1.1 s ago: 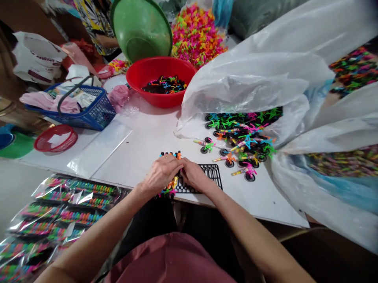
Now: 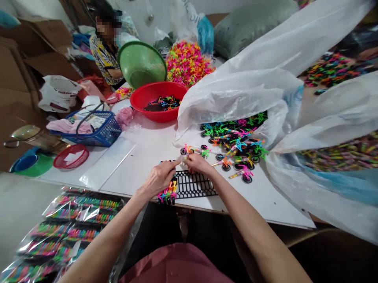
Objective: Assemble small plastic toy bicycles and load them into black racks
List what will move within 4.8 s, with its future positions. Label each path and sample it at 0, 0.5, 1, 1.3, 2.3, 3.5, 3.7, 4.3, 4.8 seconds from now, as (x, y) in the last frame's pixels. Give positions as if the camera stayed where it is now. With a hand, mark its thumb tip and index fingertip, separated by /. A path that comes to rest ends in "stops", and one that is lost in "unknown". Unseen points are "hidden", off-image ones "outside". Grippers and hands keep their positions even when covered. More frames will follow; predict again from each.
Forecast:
yellow and pink toy bicycle: (174, 191) (175, 190) (175, 192) (174, 189) (175, 190) (173, 185) (175, 182) (176, 180) (176, 178)
orange and pink toy bicycle: (188, 151) (182, 150) (182, 150) (181, 150) (179, 166) (178, 161) (179, 158) (174, 161) (175, 162)
green and pink toy bicycle: (204, 152) (204, 152) (204, 152) (204, 152) (204, 152) (192, 159) (191, 152) (187, 169) (174, 185)
left hand: (174, 171)/(181, 162) (175, 171)/(181, 163) (175, 172)/(182, 165) (175, 173)/(182, 167) (181, 176)/(184, 173) (180, 170)/(182, 171) (181, 166)/(183, 168) (185, 176)/(179, 172) (181, 198)/(184, 188)
right hand: (183, 160)/(185, 167) (181, 177)/(178, 175) (186, 187)/(179, 180) (185, 159)/(187, 159) (182, 177)/(180, 177) (200, 166)/(204, 164) (199, 160)/(202, 164) (191, 181)/(191, 178) (186, 192)/(182, 191)

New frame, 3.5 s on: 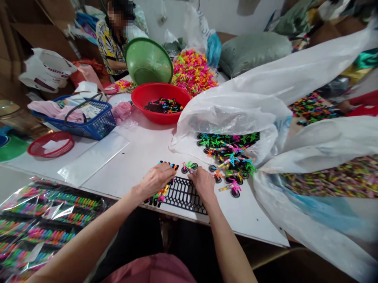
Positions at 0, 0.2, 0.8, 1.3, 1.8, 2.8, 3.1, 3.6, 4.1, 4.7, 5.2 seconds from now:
yellow and pink toy bicycle: (165, 191) (168, 187) (169, 186) (169, 185) (172, 190) (163, 201) (164, 200) hidden hidden hidden hidden
orange and pink toy bicycle: (175, 167) (177, 164) (173, 167) (173, 169) (178, 172) (172, 177) (173, 176) hidden hidden hidden hidden
green and pink toy bicycle: (190, 167) (192, 161) (191, 175) (176, 192) (175, 191) (168, 202) (169, 201) (171, 195) (172, 196) (171, 196) (173, 194)
orange and blue toy bicycle: (216, 173) (216, 173) (216, 173) (216, 173) (216, 173) (191, 167) (192, 167) (187, 176) (181, 173) stops
blue and green toy bicycle: hidden hidden hidden hidden hidden hidden hidden hidden hidden (206, 162) (195, 166)
left hand: (175, 176)/(177, 178) (177, 173)/(178, 174) (181, 184)/(175, 179) (173, 207)/(177, 196) (173, 205)/(178, 201) (169, 184)/(171, 184) (172, 182)/(173, 182) (179, 179)/(183, 177) (181, 181)/(184, 180) (180, 181)/(184, 180) (179, 177)/(184, 177)
right hand: (193, 174)/(198, 173) (194, 168)/(196, 172) (185, 189)/(184, 186) (177, 199)/(173, 197) (197, 190)/(191, 185) (198, 175)/(191, 177) (194, 173)/(197, 172) (182, 184)/(179, 181) (181, 185)/(178, 182) (210, 170)/(206, 170) (196, 171)/(198, 172)

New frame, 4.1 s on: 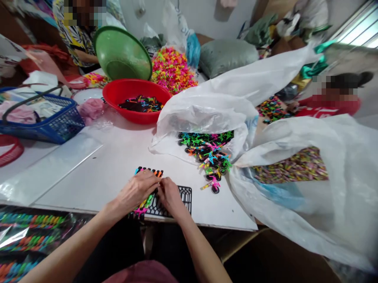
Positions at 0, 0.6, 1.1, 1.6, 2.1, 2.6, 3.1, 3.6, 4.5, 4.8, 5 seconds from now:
black plastic rack: (164, 200) (164, 201) (165, 200) (162, 187) (162, 189) (165, 191) (164, 193) (162, 194) (163, 193) (163, 190) (165, 196)
orange and blue toy bicycle: (160, 175) (160, 174) (161, 173) (155, 165) (157, 167) (159, 168) (158, 170) (157, 170) hidden hidden hidden
blue and green toy bicycle: hidden (186, 161) (176, 166) (167, 175) (155, 187) (155, 189) (154, 188) (152, 195) (152, 197) (152, 196) (150, 203)
pink and blue toy bicycle: hidden hidden hidden hidden hidden hidden (180, 163) (178, 163) (165, 174) (164, 168) (165, 170)
left hand: (159, 183)/(163, 183) (158, 184)/(163, 183) (158, 180)/(163, 179) (152, 184)/(160, 177) (156, 199)/(162, 196) (153, 202)/(156, 199) (153, 201)/(156, 199) (143, 209)/(149, 196) (164, 180)/(166, 173) (165, 179)/(165, 178) (165, 181)/(166, 181)
right hand: (161, 187)/(158, 185) (189, 169)/(186, 169) (177, 171)/(179, 172) unknown

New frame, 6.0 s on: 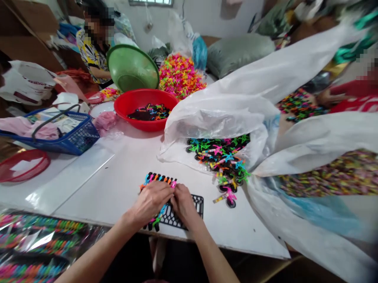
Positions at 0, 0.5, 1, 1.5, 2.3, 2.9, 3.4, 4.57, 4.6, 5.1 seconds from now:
black plastic rack: (175, 211) (174, 212) (168, 206) (168, 199) (169, 200) (169, 204) (170, 203) (169, 206) (170, 209) (168, 206)
pink and blue toy bicycle: (174, 184) (173, 186) (164, 182) (164, 178) (168, 181) (168, 181) (166, 185) hidden hidden hidden
pink toy bicycle: hidden hidden (183, 172) (178, 181) (166, 201) (166, 200) (168, 202) (164, 213) (165, 215) (161, 212)
blue and green toy bicycle: hidden hidden hidden hidden hidden (187, 163) (186, 164) (174, 180) (175, 181) (171, 180)
left hand: (174, 195)/(177, 193) (168, 195)/(176, 194) (165, 189)/(170, 189) (164, 185)/(168, 182) (165, 213)/(170, 210) (161, 213)/(169, 210) (164, 211)/(170, 205) (175, 190)/(179, 189) (176, 190)/(178, 190) (173, 190)/(176, 190)
right hand: (171, 195)/(169, 194) (209, 147)/(206, 151) (188, 178)/(190, 178) unknown

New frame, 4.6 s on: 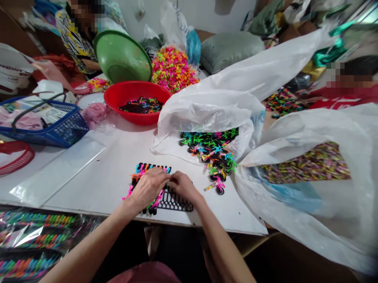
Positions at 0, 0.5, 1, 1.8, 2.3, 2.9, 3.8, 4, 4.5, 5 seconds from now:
black plastic rack: (164, 194) (161, 192) (157, 186) (160, 185) (160, 186) (161, 197) (156, 197) (158, 196) (158, 196) (162, 195)
blue and green toy bicycle: (168, 170) (165, 168) (160, 166) (162, 165) (163, 165) (168, 176) hidden hidden hidden hidden
blue and pink toy bicycle: hidden (199, 159) (188, 168) (166, 186) (162, 186) (161, 198) (156, 199) (159, 196) (157, 200) hidden
pink toy bicycle: (220, 186) (220, 186) (220, 186) (220, 186) (220, 186) (211, 192) (176, 174) (177, 176) (168, 173) (171, 174)
left hand: (169, 177)/(172, 177) (166, 178)/(169, 178) (159, 188)/(165, 180) (167, 196)/(164, 195) (161, 197)/(164, 196) (155, 211)/(164, 207) (162, 179)/(167, 176) (166, 180)/(171, 178) (170, 181)/(170, 179) (172, 180)/(170, 181)
right hand: (175, 178)/(172, 176) (196, 164)/(196, 163) unknown

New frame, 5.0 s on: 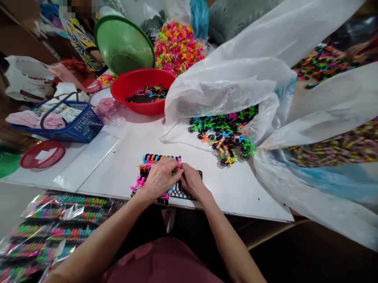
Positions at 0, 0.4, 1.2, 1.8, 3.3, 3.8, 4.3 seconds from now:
black plastic rack: (172, 184) (174, 181) (158, 185) (155, 179) (154, 179) (159, 178) (162, 178)
pink toy bicycle: (179, 163) (184, 160) (159, 161) (152, 157) (147, 158) hidden hidden
orange and green toy bicycle: (204, 138) (204, 138) (195, 148) (198, 143) (161, 179) hidden hidden
left hand: (181, 169)/(179, 170) (179, 170)/(180, 172) (165, 173)/(166, 174) (161, 165)/(161, 166) (158, 192)/(165, 189) unknown
right hand: (179, 173)/(176, 170) (178, 174)/(176, 172) (201, 158)/(196, 155) (195, 154)/(196, 158) (205, 154)/(198, 154) unknown

